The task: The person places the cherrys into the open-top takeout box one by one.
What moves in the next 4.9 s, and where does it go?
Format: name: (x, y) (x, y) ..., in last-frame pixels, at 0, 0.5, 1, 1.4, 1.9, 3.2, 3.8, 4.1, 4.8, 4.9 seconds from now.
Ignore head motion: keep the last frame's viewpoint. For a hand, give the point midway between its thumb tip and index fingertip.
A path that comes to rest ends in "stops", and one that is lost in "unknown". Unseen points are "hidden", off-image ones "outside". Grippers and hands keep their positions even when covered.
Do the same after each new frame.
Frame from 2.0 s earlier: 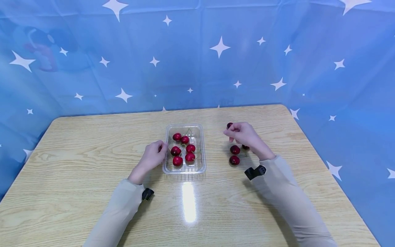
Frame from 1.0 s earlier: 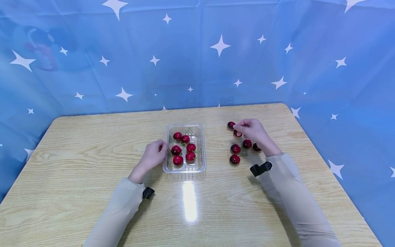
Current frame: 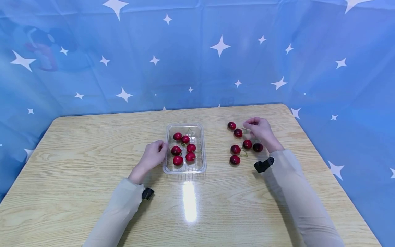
pair of red cherries: (235, 130) (235, 130) (235, 130) (233, 130) (234, 128) (229, 128) (219, 129) (215, 130) (205, 134) (204, 134)
right hand: (250, 123) (250, 127) (249, 126) (249, 127) (249, 126) (244, 125) (235, 126) (231, 127) (222, 130) (221, 131)

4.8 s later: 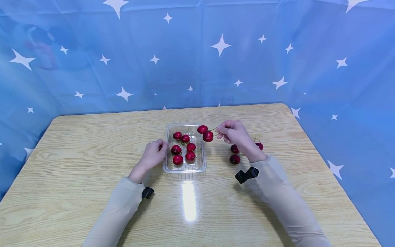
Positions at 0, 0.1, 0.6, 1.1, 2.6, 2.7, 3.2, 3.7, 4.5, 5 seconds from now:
pair of red cherries: (206, 133) (204, 134) (199, 138) (193, 145) (189, 147) stops
right hand: (222, 130) (221, 130) (215, 134) (209, 141) (208, 141) (210, 140) (219, 137) (226, 136) (239, 139) (245, 143)

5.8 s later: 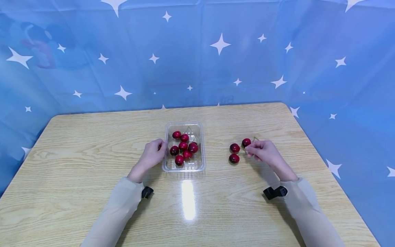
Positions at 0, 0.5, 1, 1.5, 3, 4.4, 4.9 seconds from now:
pair of red cherries: (235, 154) (235, 154) (235, 154) (235, 152) (232, 156) (225, 150) (221, 151)
right hand: (252, 150) (251, 153) (251, 154) (252, 154) (251, 154) (244, 145) (239, 143)

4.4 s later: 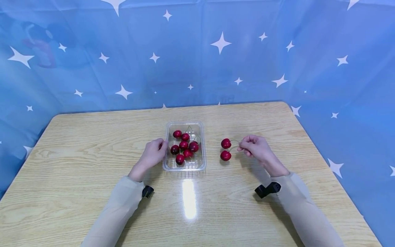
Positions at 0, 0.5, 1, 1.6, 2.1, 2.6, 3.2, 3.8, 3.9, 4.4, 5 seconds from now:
pair of red cherries: (226, 150) (221, 150) (215, 150) (207, 151) (199, 153) (192, 156) stops
right hand: (245, 144) (239, 143) (233, 142) (225, 142) (216, 143) (210, 146) (207, 148) (207, 147) (206, 147) (209, 146) (218, 141)

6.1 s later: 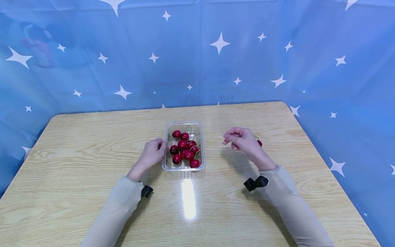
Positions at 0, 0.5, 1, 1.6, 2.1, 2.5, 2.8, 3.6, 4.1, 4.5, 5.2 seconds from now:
pair of red cherries: (260, 143) (260, 143) (260, 143) (260, 143) (260, 143) (260, 143) (260, 143) (251, 143) (251, 142) (247, 140) (245, 140)
right hand: (230, 137) (236, 134) (243, 131) (249, 128) (251, 125) (256, 126) (259, 129) (262, 136) stops

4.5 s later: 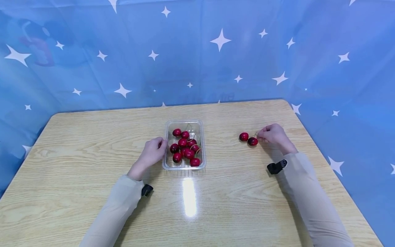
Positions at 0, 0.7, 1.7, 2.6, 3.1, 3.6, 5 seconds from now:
pair of red cherries: (248, 139) (246, 139) (239, 135) (231, 134) (227, 134) (222, 134) hidden
right hand: (264, 136) (261, 135) (258, 131) (249, 128) (245, 127) (241, 126) unknown

